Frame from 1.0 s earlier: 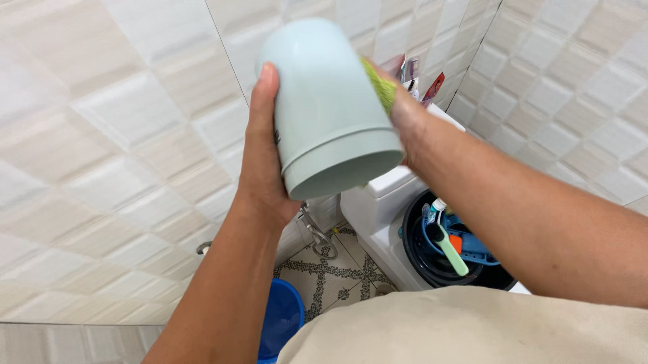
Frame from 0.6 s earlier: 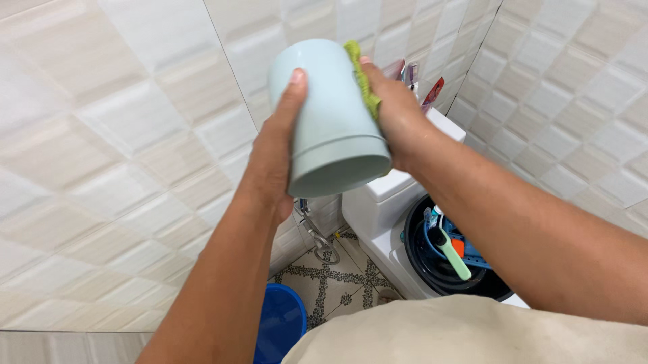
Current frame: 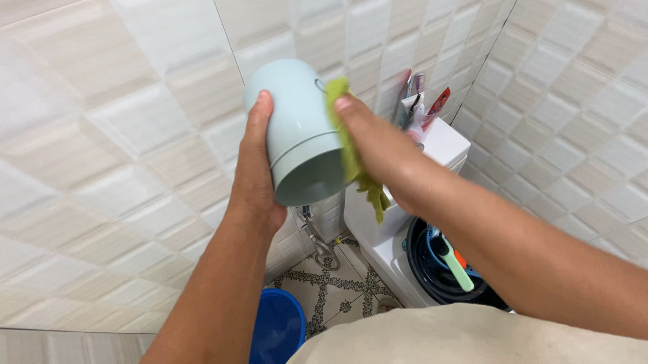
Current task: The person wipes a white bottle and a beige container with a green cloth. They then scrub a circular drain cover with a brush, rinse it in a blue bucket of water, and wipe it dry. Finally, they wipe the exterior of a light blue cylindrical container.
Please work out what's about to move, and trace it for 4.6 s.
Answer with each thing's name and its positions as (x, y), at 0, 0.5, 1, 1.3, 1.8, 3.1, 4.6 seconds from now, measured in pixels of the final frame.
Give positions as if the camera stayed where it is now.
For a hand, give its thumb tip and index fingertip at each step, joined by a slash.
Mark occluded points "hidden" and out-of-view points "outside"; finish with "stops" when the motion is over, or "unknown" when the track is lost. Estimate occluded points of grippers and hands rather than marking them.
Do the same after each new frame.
light blue cylindrical container: (300, 131) (340, 116) (331, 137) (299, 139) (312, 78) (272, 99) (324, 140)
green cloth: (351, 147) (367, 67) (351, 86) (334, 113) (353, 162) (399, 141) (332, 65)
left hand: (264, 96)/(297, 105) (293, 91)/(313, 109) (283, 106)/(323, 111) (262, 98)/(308, 104) (257, 54)/(300, 60) (216, 55)/(259, 57) (300, 87)/(330, 100)
right hand: (339, 102)/(323, 102) (362, 37)/(342, 60) (346, 59)/(324, 89) (351, 113)/(338, 89) (356, 110)/(357, 112) (377, 119)/(365, 120) (350, 73)/(350, 45)

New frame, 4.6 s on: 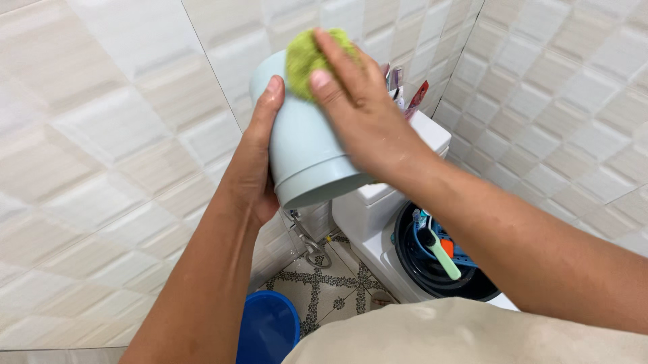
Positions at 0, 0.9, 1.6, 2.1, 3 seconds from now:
light blue cylindrical container: (307, 136) (326, 119) (325, 106) (259, 74) (308, 102)
green cloth: (312, 61) (373, 53) (356, 49) (418, 98) (304, 130)
left hand: (277, 82)/(313, 97) (353, 159)/(324, 58) (345, 157)/(285, 17) (222, 77)/(279, 69) (249, 111)/(305, 94)
right hand: (329, 68)/(330, 40) (348, 72)/(342, 50) (344, 58)/(344, 21) (448, 64)/(405, 51) (281, 103)/(270, 113)

